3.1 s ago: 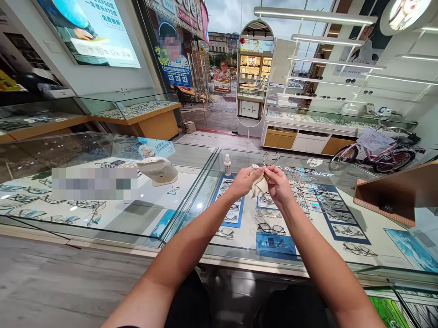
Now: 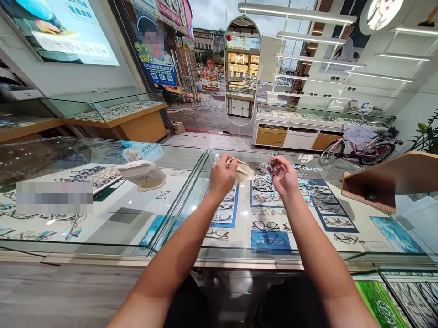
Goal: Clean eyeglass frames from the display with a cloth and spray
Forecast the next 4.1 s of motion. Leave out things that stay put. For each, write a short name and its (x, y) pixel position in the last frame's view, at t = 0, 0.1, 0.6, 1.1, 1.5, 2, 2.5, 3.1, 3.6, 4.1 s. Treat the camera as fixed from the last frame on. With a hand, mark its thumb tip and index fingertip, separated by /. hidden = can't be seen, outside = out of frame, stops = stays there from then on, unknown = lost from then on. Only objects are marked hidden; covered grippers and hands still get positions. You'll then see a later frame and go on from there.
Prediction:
thin dark-rimmed eyeglasses: (272, 168) (272, 166) (268, 166) (256, 169) (254, 171) (253, 172) (251, 174) (261, 163) (255, 167) (254, 168)
left hand: (234, 161)/(236, 165) (234, 162)/(233, 168) (235, 170)/(234, 168) (249, 166)/(246, 155) (245, 166)/(247, 158) (249, 165)/(247, 166) (252, 168)/(249, 170) (247, 161)/(250, 167) (244, 160)/(254, 156) (251, 168)/(250, 170)
right hand: (276, 157)/(279, 159) (276, 157)/(279, 159) (273, 161)/(274, 164) (262, 171)/(262, 176) (259, 173)/(258, 178) (256, 172)/(257, 175) (253, 174)/(253, 176) (266, 161)/(267, 162) (258, 167)/(259, 170) (255, 168)/(256, 171)

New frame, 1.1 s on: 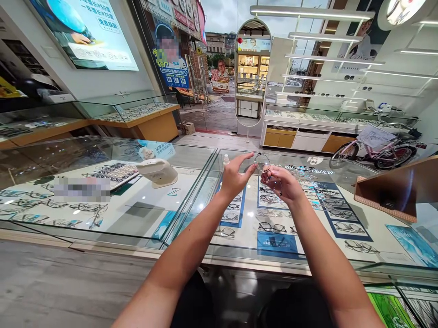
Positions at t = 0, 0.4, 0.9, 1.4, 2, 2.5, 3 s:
left hand: (258, 167)/(255, 155) (253, 166)/(255, 159) (257, 165)/(255, 166) (260, 169)/(257, 170) (256, 161)/(258, 167) (252, 160)/(263, 157) (260, 168)/(258, 171)
right hand: (270, 171)/(270, 177) (267, 174)/(266, 178) (265, 172)/(265, 176) (261, 174)/(261, 176) (275, 162)/(275, 162) (266, 168)/(268, 170) (263, 169)/(264, 171)

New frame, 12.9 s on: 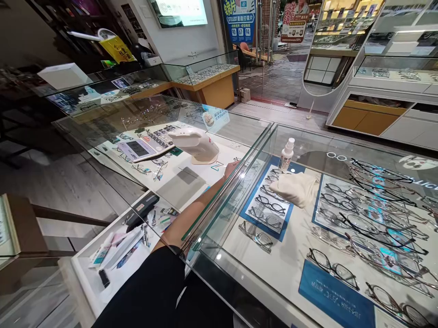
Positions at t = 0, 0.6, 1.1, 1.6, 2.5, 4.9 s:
cream cleaning cloth: (296, 189) (296, 189) (296, 189) (323, 192) outside hidden

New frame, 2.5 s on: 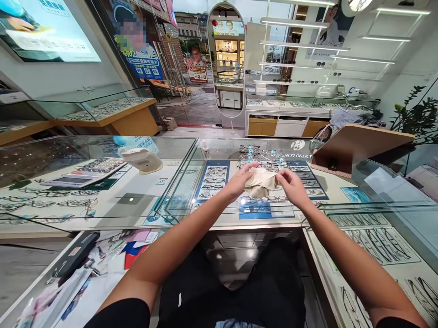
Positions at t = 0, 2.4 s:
cream cleaning cloth: (261, 183) (337, 207)
left hand: (258, 171)/(260, 165) (277, 162)/(280, 160)
right hand: (275, 173)/(278, 179) (348, 180)/(353, 179)

